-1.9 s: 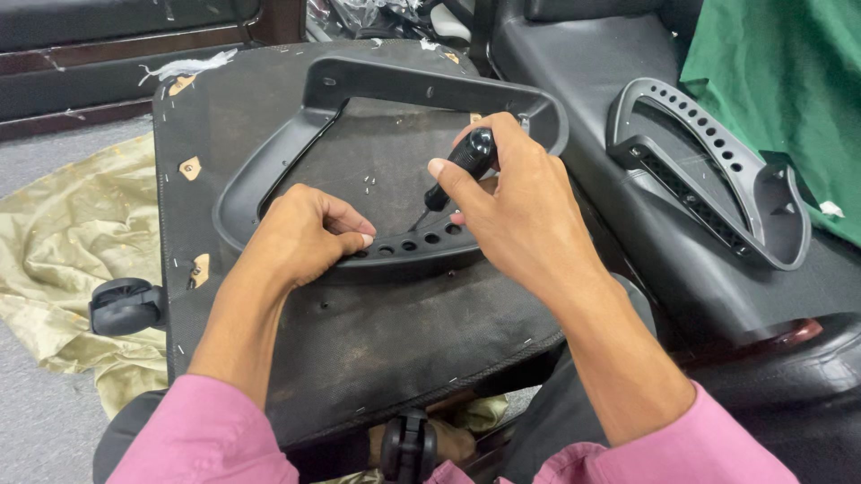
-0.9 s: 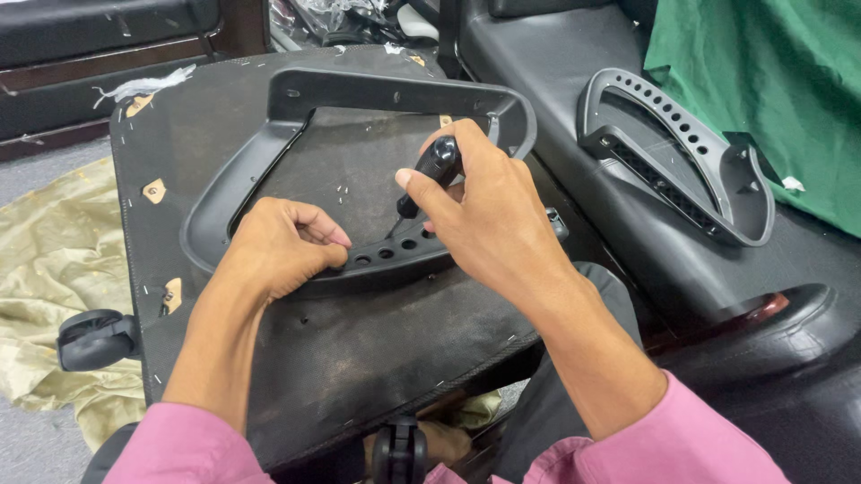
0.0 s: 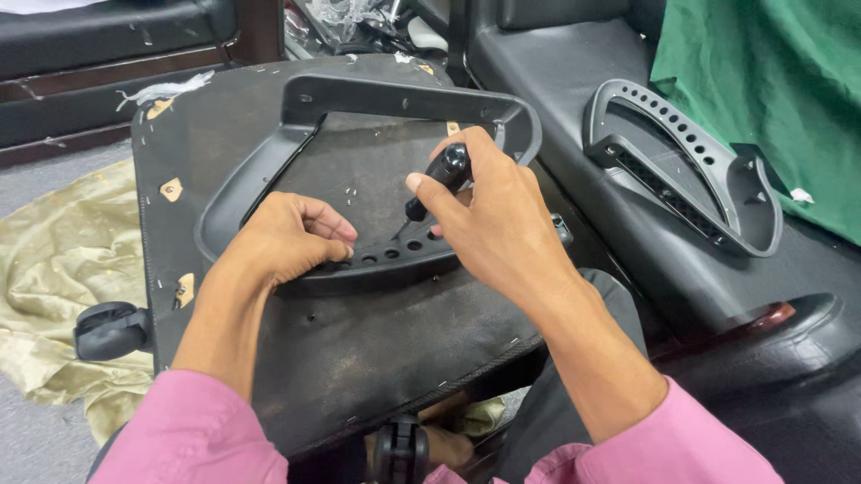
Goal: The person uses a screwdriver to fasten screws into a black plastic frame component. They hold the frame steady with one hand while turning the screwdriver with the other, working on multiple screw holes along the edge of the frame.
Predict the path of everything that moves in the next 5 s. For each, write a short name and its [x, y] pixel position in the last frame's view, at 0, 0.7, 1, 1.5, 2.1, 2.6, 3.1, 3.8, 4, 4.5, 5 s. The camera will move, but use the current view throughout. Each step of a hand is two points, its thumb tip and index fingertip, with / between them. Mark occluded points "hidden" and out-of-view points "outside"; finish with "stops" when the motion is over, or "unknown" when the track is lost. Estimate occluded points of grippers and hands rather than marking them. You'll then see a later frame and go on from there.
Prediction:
black-handled screwdriver: [432, 190] [436, 189] [433, 185] [410, 173] [394, 181] [392, 175] [383, 174] [381, 174] [393, 177] [384, 179] [381, 182]
left hand: [349, 255]/[353, 240] [342, 252]/[346, 251] [346, 249]/[349, 259] stops
right hand: [412, 178]/[438, 166] [417, 176]/[441, 164] [419, 168]/[440, 155] [395, 145]/[425, 110] [379, 159]/[405, 130] [372, 141]/[400, 103] [381, 133]/[397, 92] [361, 121]/[359, 56] [401, 126]/[411, 98] [386, 107]/[397, 105] [387, 141]/[397, 106]

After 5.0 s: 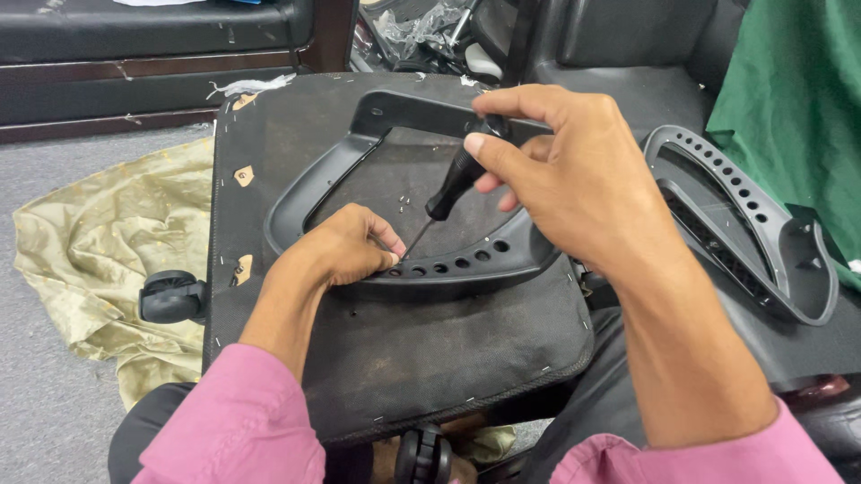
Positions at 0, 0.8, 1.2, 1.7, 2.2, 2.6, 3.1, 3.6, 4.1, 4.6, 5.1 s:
black-handled screwdriver: [456, 183] [463, 186] [461, 191] [460, 184] [465, 185] [473, 186] [474, 186] [454, 178] [436, 184] [447, 187] [441, 182]
black plastic armrest frame: [426, 194] [430, 194] [435, 198] [435, 197] [438, 195] [440, 196] [439, 198] [444, 198] [447, 198] [443, 199] [438, 196]
left hand: [393, 264]/[399, 256] [394, 266]/[403, 257] [399, 267]/[406, 259] [401, 265]/[410, 258] [401, 265]/[407, 259] [414, 279]/[408, 258] [412, 301]/[396, 264] [415, 299]/[413, 272] [419, 300]/[414, 271] [411, 303]/[398, 267] [408, 299]/[398, 276]
right hand: [471, 146]/[481, 115] [470, 136]/[475, 127] [457, 132]/[472, 127] [463, 132]/[471, 111] [464, 161]/[464, 126] [485, 158]/[491, 131] [484, 136]/[510, 138] [447, 127]/[503, 138] [420, 141]/[430, 121] [441, 158]/[452, 120] [434, 155]/[440, 102]

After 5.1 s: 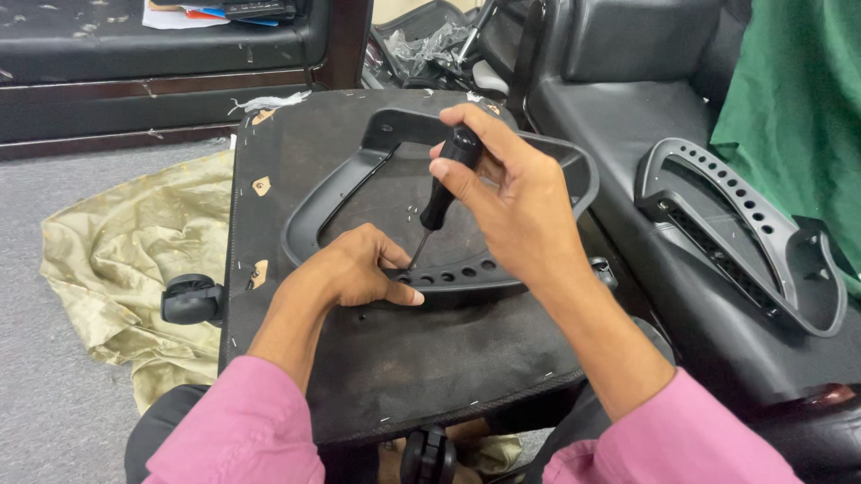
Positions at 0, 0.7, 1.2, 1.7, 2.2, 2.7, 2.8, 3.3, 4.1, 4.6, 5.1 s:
black-handled screwdriver: [444, 192] [429, 185] [450, 187] [457, 193] [443, 184] [444, 188] [437, 191] [488, 182] [477, 211] [478, 205] [498, 204]
small metal screw: hidden hidden hidden hidden hidden hidden hidden hidden hidden [406, 221] [398, 241]
left hand: [412, 305]/[403, 284] [412, 304]/[400, 276] [414, 308]/[400, 267] [411, 311]/[401, 286] [412, 305]/[401, 267] [413, 310]/[413, 286] [413, 310]/[410, 290] [433, 305]/[417, 269] [412, 319]/[390, 273] [416, 319]/[394, 275] [396, 261]/[392, 220]
right hand: [437, 167]/[443, 118] [432, 147]/[434, 94] [463, 143]/[456, 103] [456, 154]/[473, 118] [457, 157]/[443, 102] [444, 154]/[444, 111] [435, 161]/[440, 117] [479, 158]/[498, 149] [476, 207]/[493, 189] [480, 197]/[495, 182] [526, 163]/[535, 170]

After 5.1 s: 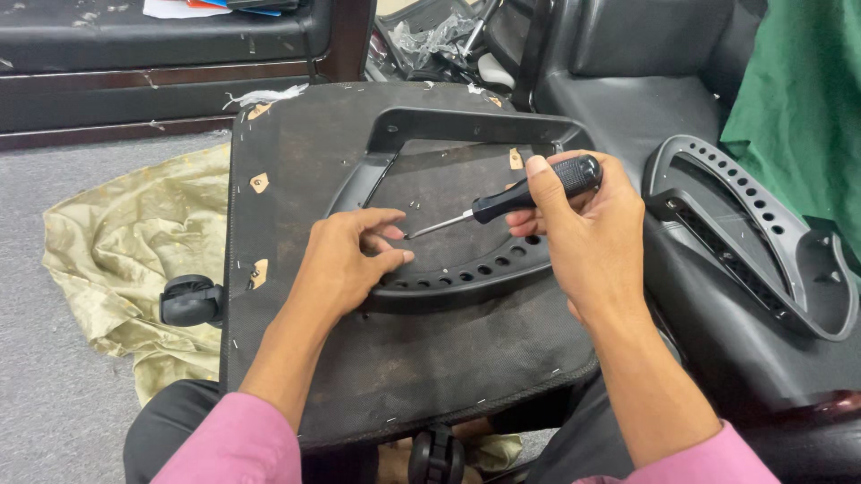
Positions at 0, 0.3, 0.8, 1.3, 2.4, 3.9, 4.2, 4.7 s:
black-handled screwdriver: [509, 202] [508, 204] [514, 211] [515, 217] [520, 209] [509, 237] [513, 229] [487, 213]
black plastic armrest frame: [464, 207] [467, 209] [467, 209] [465, 202] [482, 202] [478, 203] [470, 190] [470, 196]
left hand: [403, 258]/[399, 216] [403, 250]/[403, 236] [376, 223]/[372, 214] [393, 289]/[376, 295] [406, 321]/[397, 316] [396, 227]/[382, 240] [413, 216]/[399, 228] [381, 245]/[380, 232]
right hand: [538, 159]/[548, 167] [537, 163]/[544, 170] [543, 169]/[552, 175] [547, 169]/[550, 176] [539, 184]/[549, 179] [524, 209]/[536, 200] [528, 205]/[557, 183] [495, 184]/[523, 148]

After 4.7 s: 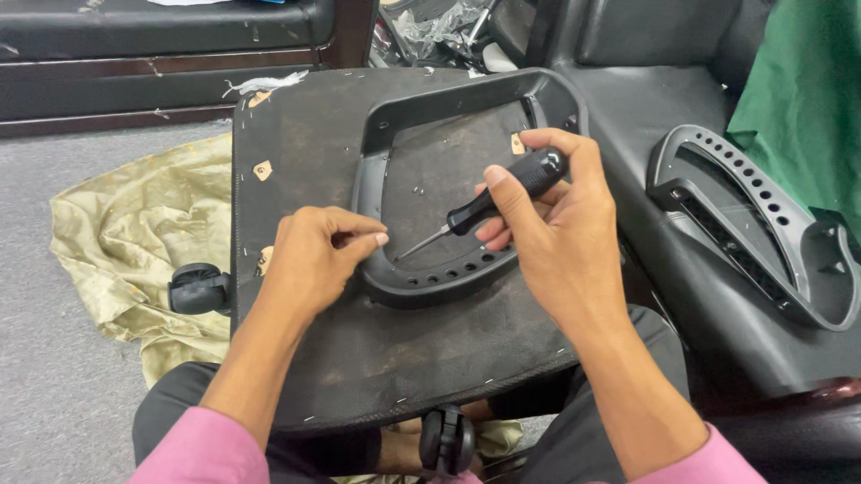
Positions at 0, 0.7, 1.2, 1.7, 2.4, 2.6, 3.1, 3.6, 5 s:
black-handled screwdriver: [484, 204] [440, 194] [430, 195] [414, 206] [409, 202] [408, 194] [417, 209] [425, 206] [434, 204]
left hand: [380, 237]/[379, 225] [389, 279]/[375, 273] [397, 283]/[379, 273] [390, 284]/[368, 278] [397, 278]/[381, 276] stops
right hand: [493, 176]/[521, 140] [455, 156]/[478, 105] [446, 144]/[441, 114] [415, 179]/[415, 123] [413, 146]/[418, 117] [420, 148]/[417, 123] [421, 160]/[432, 136] [427, 160]/[435, 138] [415, 146]/[431, 146]

